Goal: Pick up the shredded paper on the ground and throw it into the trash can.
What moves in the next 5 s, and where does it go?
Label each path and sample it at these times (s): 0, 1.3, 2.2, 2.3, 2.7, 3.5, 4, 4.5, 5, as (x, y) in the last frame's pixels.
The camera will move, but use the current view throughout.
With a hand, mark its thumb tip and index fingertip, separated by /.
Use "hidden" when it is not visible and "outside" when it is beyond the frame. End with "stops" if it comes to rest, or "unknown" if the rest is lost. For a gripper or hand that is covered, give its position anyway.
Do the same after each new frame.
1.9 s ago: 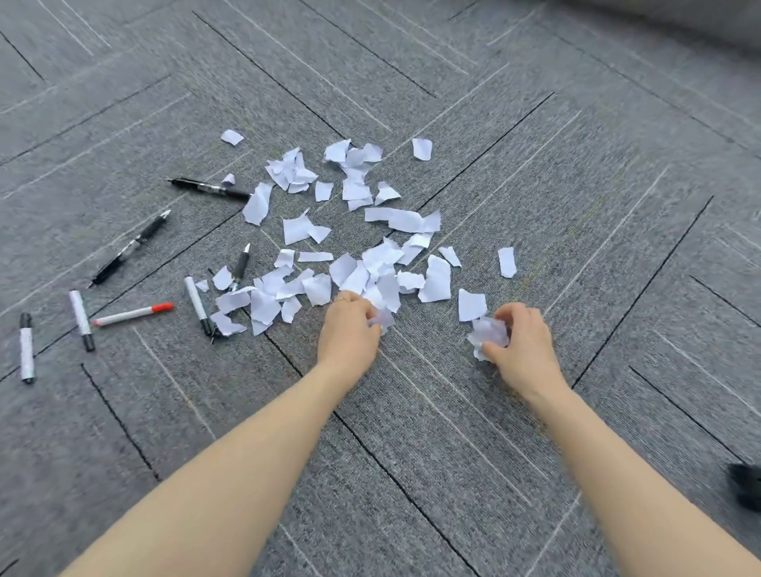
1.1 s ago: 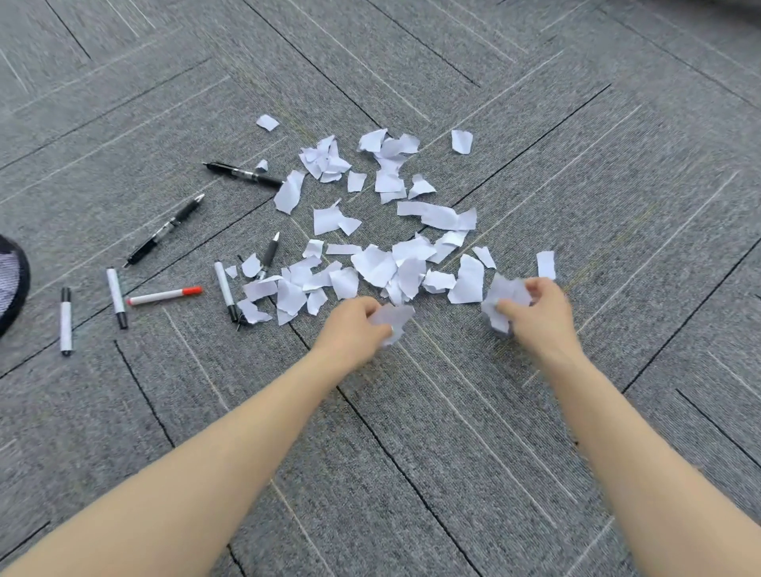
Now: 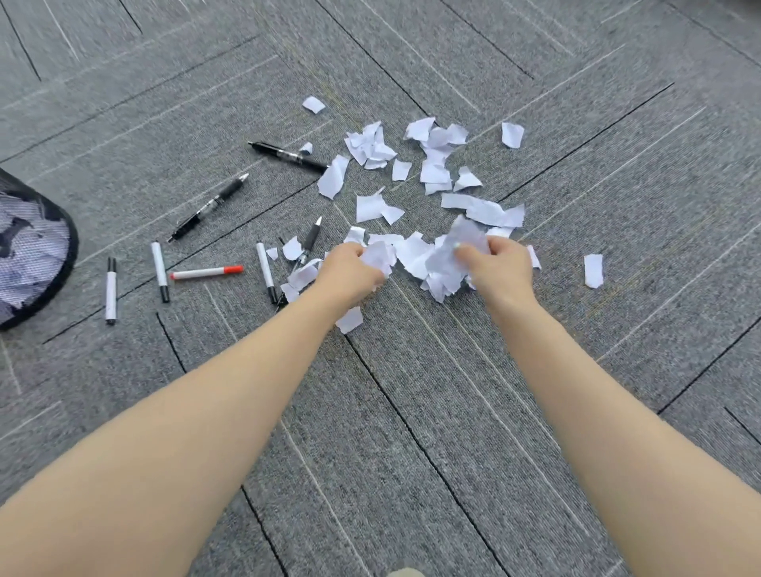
bunch of white paper scraps: (378, 256) (80, 120) hidden hidden hidden hidden hidden hidden hidden
bunch of white paper scraps: (459, 246) (226, 156) hidden hidden hidden hidden hidden hidden hidden
bunch of white paper scraps: hidden (310, 281) (310, 281) (310, 281) (310, 281) (310, 281) (310, 281) (327, 279) (322, 273)
bunch of white paper scraps: hidden hidden hidden (317, 297) (317, 297) (350, 287) (358, 278) (343, 320) (352, 322)
left hand: (379, 274)/(377, 265) (119, 156)/(100, 127) outside outside outside/(30, 38) (257, 272)/(263, 274) (284, 285)/(289, 292) (324, 276)/(321, 283) (307, 279)/(315, 271)
right hand: (458, 253)/(469, 262) (214, 170)/(223, 161) outside outside outside (351, 289)/(363, 279) (361, 278)/(360, 285) (336, 321)/(342, 321) (354, 317)/(363, 322)

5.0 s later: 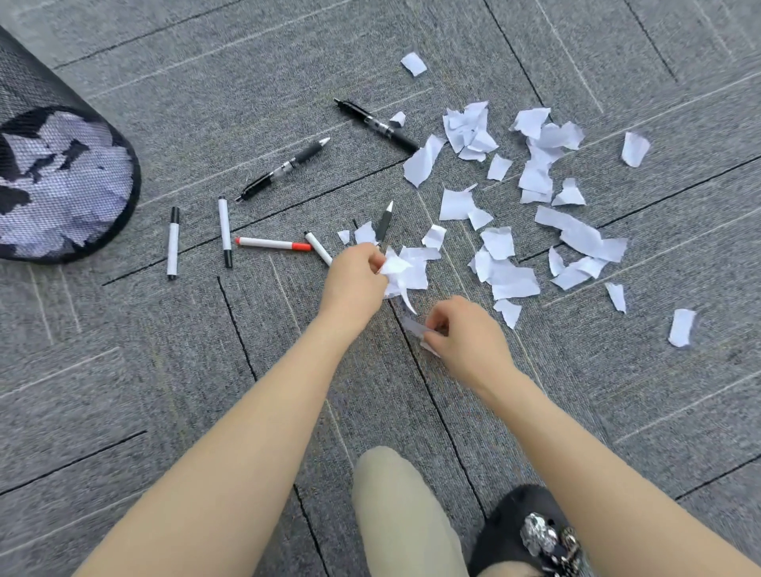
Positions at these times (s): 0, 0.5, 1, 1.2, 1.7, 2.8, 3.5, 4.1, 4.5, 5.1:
bunch of white paper scraps: (397, 274) (402, 291) (403, 277) (400, 290) (404, 280) (379, 237) (329, 213) (351, 227) (355, 219) (354, 229)
bunch of white paper scraps: (417, 330) (416, 253) (411, 261) (411, 267) (415, 267) (427, 253) (420, 259) (418, 272) (433, 150) (429, 154)
left hand: (379, 274)/(389, 269) (379, 280)/(398, 275) (386, 268)/(382, 264) (397, 287)/(393, 276) (403, 293)/(380, 278) (371, 239)/(369, 245) (338, 222)/(328, 205) (342, 242)/(343, 228) (337, 234)/(339, 230) (334, 241)/(343, 241)
right hand: (421, 325)/(429, 332) (416, 254)/(414, 250) (425, 264)/(415, 247) (426, 266)/(419, 257) (425, 272)/(422, 266) (434, 247)/(436, 246) (411, 260)/(416, 249) (404, 267)/(410, 277) (417, 154)/(444, 141) (427, 155)/(428, 157)

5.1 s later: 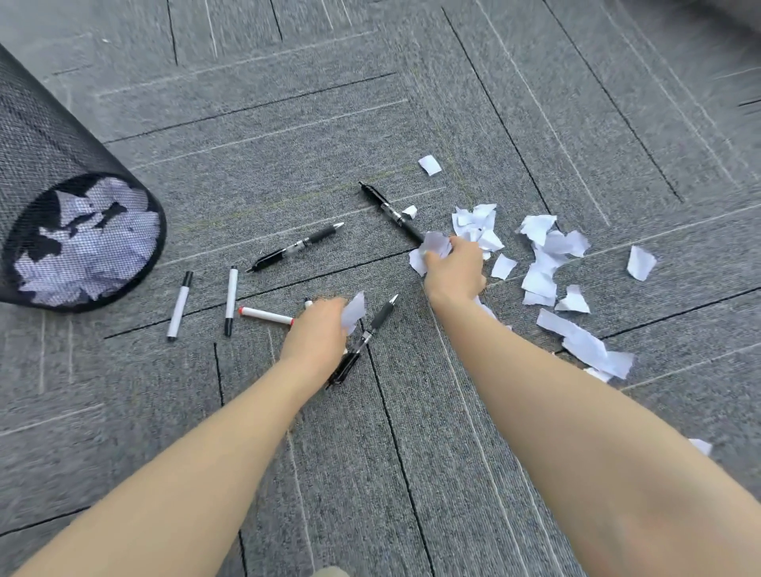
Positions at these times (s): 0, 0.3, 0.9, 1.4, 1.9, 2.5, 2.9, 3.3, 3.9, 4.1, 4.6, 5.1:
bunch of white paper scraps: (353, 312) (337, 295) (318, 286) (194, 275) outside outside hidden hidden hidden hidden hidden hidden
bunch of white paper scraps: (434, 247) (481, 251) (463, 302) (464, 303) outside hidden hidden hidden hidden hidden hidden hidden
bunch of white paper scraps: hidden hidden hidden hidden hidden hidden (503, 390) (503, 390) (510, 410) (507, 409) (521, 402) (533, 388)
bunch of white paper scraps: (695, 464) (695, 464) (695, 464) (695, 464) (695, 464) (695, 464) (695, 464) (695, 464) (696, 455) (696, 449) (694, 451) (619, 422)
left hand: (333, 321)/(341, 323) (333, 301)/(335, 298) (317, 290)/(306, 295) (204, 275)/(169, 295) outside outside outside (412, 309)/(423, 311) (508, 405)/(468, 379) (505, 410)/(471, 388) (516, 401)/(511, 408) (520, 392)/(527, 363)
right hand: (432, 248)/(434, 249) (483, 249)/(487, 252) (463, 307)/(462, 309) (462, 305)/(482, 290) outside outside outside (555, 375)/(546, 368) (692, 451)/(705, 460) (686, 444)/(689, 450) (688, 430)/(683, 448) (621, 418)/(640, 406)

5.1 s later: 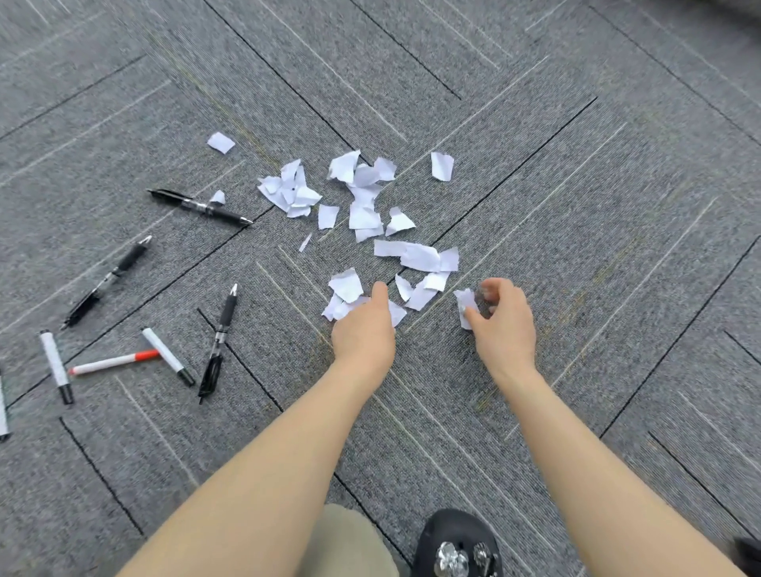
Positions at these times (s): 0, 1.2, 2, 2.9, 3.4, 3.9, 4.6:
bunch of white paper scraps: (386, 313) (354, 304) (343, 274) (368, 320) (373, 304) (415, 294) (261, 305)
bunch of white paper scraps: (466, 307) (420, 293) (441, 263) (425, 248) (410, 245) (405, 208) (349, 205)
left hand: (380, 321)/(378, 293) (347, 307)/(350, 307) (335, 279)/(334, 282) (367, 310)/(357, 328) (361, 309)/(368, 316) (403, 281)/(403, 291) (264, 293)/(256, 301)
right hand: (466, 304)/(478, 287) (411, 292)/(410, 294) (444, 265)/(448, 251) (420, 254)/(426, 254) (425, 254)/(424, 244) (399, 215)/(404, 222) (355, 233)/(370, 230)

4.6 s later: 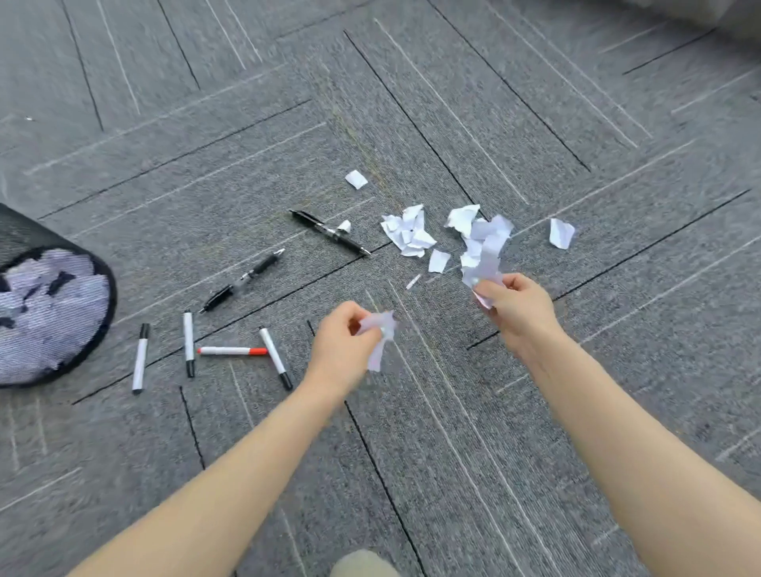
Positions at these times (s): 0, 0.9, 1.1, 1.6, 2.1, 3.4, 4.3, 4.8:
bunch of white paper scraps: (485, 264) outside hidden hidden hidden hidden hidden hidden
bunch of white paper scraps: (408, 231) (408, 231) (408, 231) (408, 231) (408, 231) (408, 231) (423, 228) (417, 243)
bunch of white paper scraps: (561, 233) (561, 233) (561, 233) (561, 233) hidden hidden (518, 231) (479, 267)
left hand: (378, 324)/(375, 330) outside outside outside (172, 147)/(194, 145) (429, 271)/(431, 274) (424, 238)/(436, 224) (417, 245)/(407, 234)
right hand: (471, 286)/(488, 287) outside outside outside (288, 152)/(280, 147) (536, 213)/(554, 221) (522, 231)/(527, 219) (474, 277)/(485, 258)

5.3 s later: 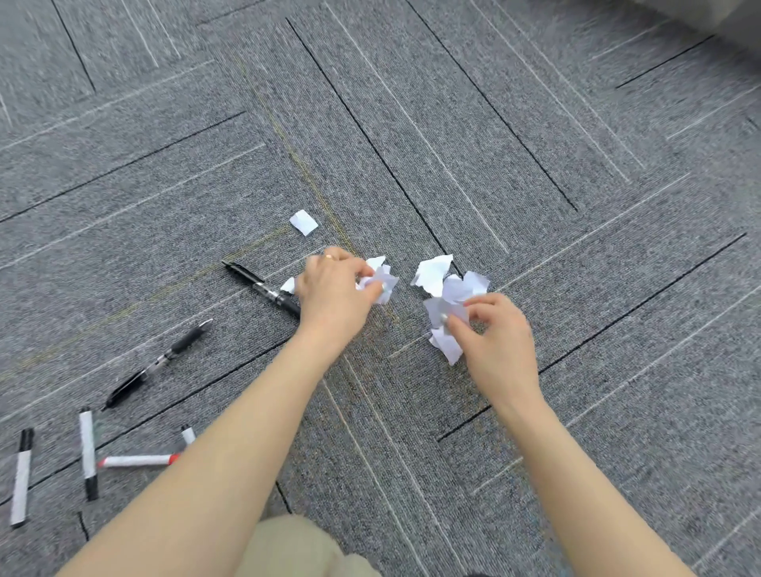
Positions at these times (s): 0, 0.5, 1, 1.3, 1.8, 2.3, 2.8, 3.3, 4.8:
bunch of white paper scraps: (378, 282) (386, 283) (374, 293) (441, 359) (450, 347) (306, 284) (304, 290) (299, 289) outside
bunch of white paper scraps: (448, 309) (445, 288) (472, 300) (490, 318) (431, 272) (404, 263) (271, 226) (266, 225) hidden
left hand: (379, 274)/(369, 272) (366, 285)/(375, 265) (368, 292)/(376, 294) (449, 347)/(449, 352) (438, 346)/(440, 341) (292, 282)/(300, 286) (283, 287)/(290, 292) (285, 289)/(293, 293) outside
right hand: (446, 312)/(450, 324) (451, 286)/(453, 264) (475, 310)/(477, 313) (482, 324)/(481, 328) (440, 271)/(440, 269) (414, 262)/(411, 255) (299, 228)/(296, 229) (299, 226)/(292, 223) outside

